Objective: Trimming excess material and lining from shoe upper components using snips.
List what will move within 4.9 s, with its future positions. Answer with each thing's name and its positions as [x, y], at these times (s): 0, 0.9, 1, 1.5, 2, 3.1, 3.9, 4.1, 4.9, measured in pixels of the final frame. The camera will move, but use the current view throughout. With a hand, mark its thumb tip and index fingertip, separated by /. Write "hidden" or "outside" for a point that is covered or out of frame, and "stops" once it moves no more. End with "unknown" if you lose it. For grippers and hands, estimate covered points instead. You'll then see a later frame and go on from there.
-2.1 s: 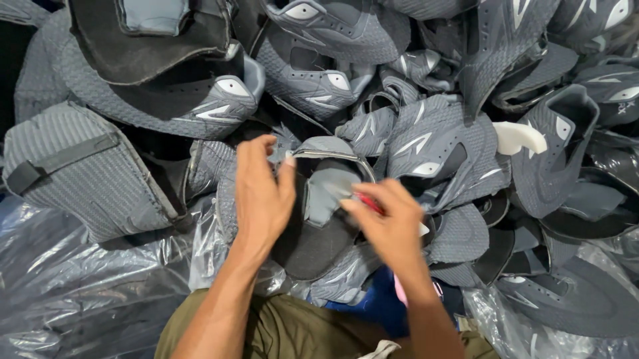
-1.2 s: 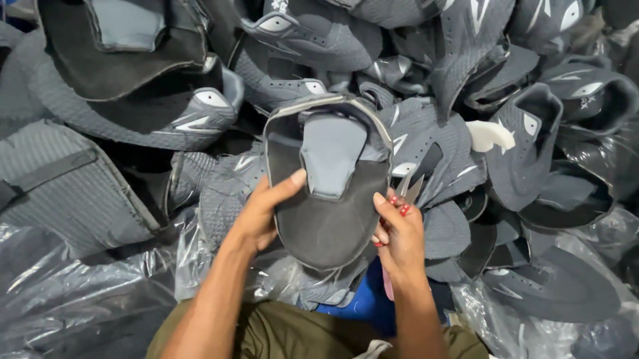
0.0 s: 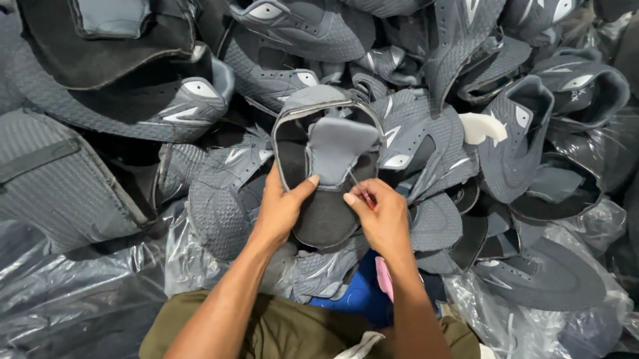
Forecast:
gray shoe upper with black lining: [326, 170] [321, 162] [322, 162] [321, 164] [325, 168] [323, 166] [329, 170] [331, 171] [306, 172]
red-handled thread snips: [362, 191] [376, 204] [374, 200] [364, 194] [360, 193] [357, 212] [395, 223] [425, 200] [381, 181]
left hand: [316, 179]/[308, 154] [316, 177]/[302, 158] [315, 177]/[302, 157] [314, 179]/[301, 154] [316, 181]/[311, 155] [313, 177]/[302, 153] [318, 182]/[312, 153] [318, 183]/[311, 153] [294, 172]/[267, 152]
right hand: [348, 197]/[357, 196] [366, 211]/[381, 194] [362, 206]/[378, 191] [350, 199]/[363, 185] [348, 198]/[362, 184] [350, 215]/[360, 206] [405, 209]/[389, 218] [410, 204]/[407, 205] [367, 173]/[369, 175]

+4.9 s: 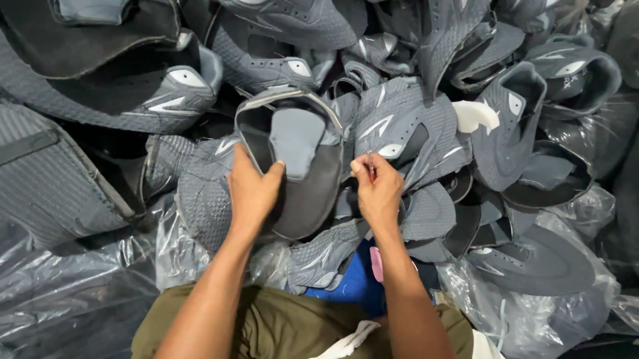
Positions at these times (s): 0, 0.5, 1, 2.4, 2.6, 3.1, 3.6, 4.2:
gray shoe upper with black lining: [293, 163] [301, 166] [296, 171] [296, 171] [296, 176] [305, 190] [344, 162] [387, 147]
red-handled thread snips: [370, 171] [380, 165] [347, 192] [352, 178] [377, 192] [374, 191] [396, 196] [438, 194]
left hand: [280, 163]/[252, 143] [305, 171]/[296, 147] [333, 188]/[336, 181] [335, 180]/[328, 183] [316, 163]/[310, 171] [200, 132]/[195, 135] [302, 173]/[304, 151] [316, 189]/[317, 179]
right hand: [356, 163]/[359, 165] [359, 165]/[358, 171] [341, 192]/[344, 188] [351, 184]/[365, 184] [359, 195]/[373, 187] [356, 191]/[361, 198] [379, 199]/[384, 200] [414, 190]/[422, 186]

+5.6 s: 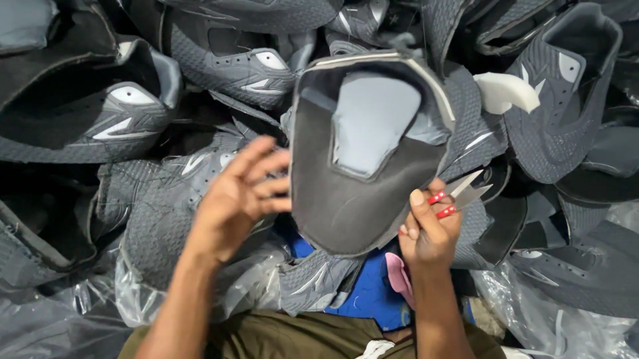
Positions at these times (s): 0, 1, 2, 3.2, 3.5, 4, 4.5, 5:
gray shoe upper with black lining: [366, 152] [325, 196] [361, 229] [353, 219] [322, 181] [259, 142] [274, 142] [290, 147]
red-handled thread snips: [451, 198] [401, 203] [454, 205] [504, 263] [349, 293] [391, 216] [383, 224] [358, 217]
left hand: [231, 184]/[266, 139] [292, 212]/[310, 223] [307, 260]/[344, 208] [312, 228]/[336, 211] [270, 218]/[311, 211] [267, 200]/[277, 165] [281, 203]/[285, 165] [288, 211]/[295, 172]
right hand: [418, 197]/[428, 183] [376, 200]/[384, 209] [418, 189]/[432, 172] [459, 227]/[453, 214] [321, 274]/[315, 249] [362, 212]/[361, 198] [357, 223]/[362, 199] [344, 220]/[354, 214]

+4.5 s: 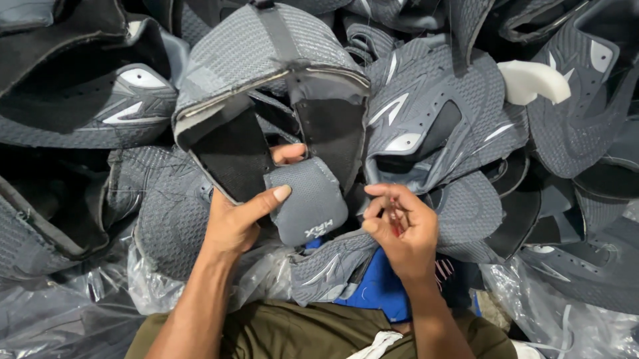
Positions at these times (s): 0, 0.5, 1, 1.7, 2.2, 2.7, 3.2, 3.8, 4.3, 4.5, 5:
gray shoe upper with black lining: [280, 130] [298, 136] [302, 141] [300, 140] [296, 140] [275, 135] [284, 128] [279, 204] [329, 198] [346, 181] [330, 172]
red-handled thread snips: [393, 215] [367, 208] [365, 209] [364, 211] [377, 218] [387, 208] [384, 213] [380, 200] [427, 194] [438, 193] [437, 212]
left hand: [287, 195]/[291, 154] [295, 203]/[302, 162] [299, 207]/[305, 166] [297, 205]/[304, 164] [291, 198]/[302, 160] [240, 160]/[268, 128] [269, 183]/[276, 151] [273, 189]/[270, 183] [245, 165]/[279, 172] [279, 204]/[307, 176] [285, 202]/[299, 168]
right hand: [366, 215]/[371, 190] [352, 212]/[363, 205] [353, 210]/[361, 207] [354, 210]/[362, 205] [354, 225]/[361, 204] [367, 209]/[370, 199] [360, 214]/[365, 197] [362, 204]/[352, 181] [399, 205]/[403, 202] [413, 197]/[422, 189] [404, 199]/[409, 186]

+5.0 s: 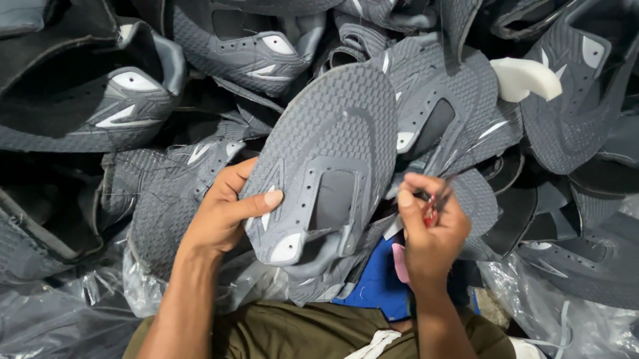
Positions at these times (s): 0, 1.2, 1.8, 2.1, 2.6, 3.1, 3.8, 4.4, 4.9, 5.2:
gray shoe upper with black lining: [324, 170] [343, 195] [339, 188] [321, 152] [330, 158] [329, 164] [325, 155] [328, 156] [337, 167] [330, 160]
red-handled thread snips: [433, 207] [391, 224] [409, 226] [358, 229] [355, 218] [361, 221] [378, 236] [363, 214] [359, 212] [359, 210]
left hand: [280, 200]/[293, 166] [314, 222]/[328, 195] [300, 215]/[314, 187] [283, 202]/[292, 170] [297, 211]/[306, 183] [301, 219]/[314, 192] [299, 208]/[305, 179] [298, 209]/[307, 177] [303, 214]/[313, 185] [300, 209]/[308, 179]
right hand: [400, 195]/[405, 182] [354, 219]/[363, 207] [374, 224]/[380, 217] [356, 240]/[352, 219] [353, 227]/[349, 226] [347, 224]/[357, 215] [385, 229]/[366, 236] [352, 222]/[360, 210] [361, 220]/[360, 221] [364, 221]/[355, 229]

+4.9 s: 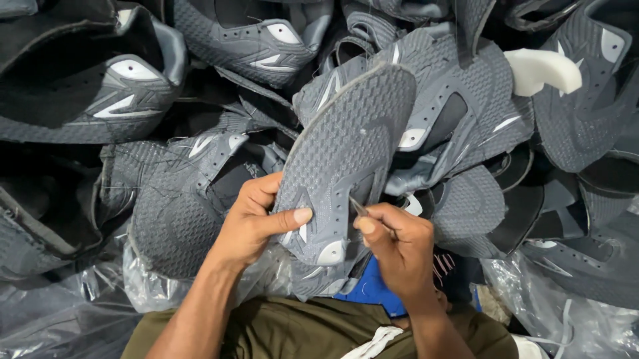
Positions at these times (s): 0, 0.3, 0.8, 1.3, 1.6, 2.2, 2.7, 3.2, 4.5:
gray shoe upper with black lining: [341, 167] [334, 159] [344, 165] [347, 172] [353, 172] [355, 179] [322, 151] [337, 167] [336, 160]
red-handled thread snips: [363, 212] [363, 211] [358, 212] [357, 230] [364, 242] [359, 251] [370, 236] [362, 225] [372, 216]
left hand: [306, 214]/[316, 184] [304, 209]/[311, 178] [308, 215]/[316, 186] [306, 213]/[314, 192] [309, 214]/[314, 198] [310, 214]/[316, 196] [286, 194]/[291, 165] [308, 217]/[314, 194] [310, 211]/[316, 182]
right hand: [366, 220]/[363, 221] [369, 222]/[358, 229] [364, 221]/[355, 231] [371, 231]/[356, 257] [379, 241]/[360, 269] [377, 245]/[357, 280] [393, 226]/[359, 243] [356, 230]/[352, 226] [371, 225]/[364, 228]

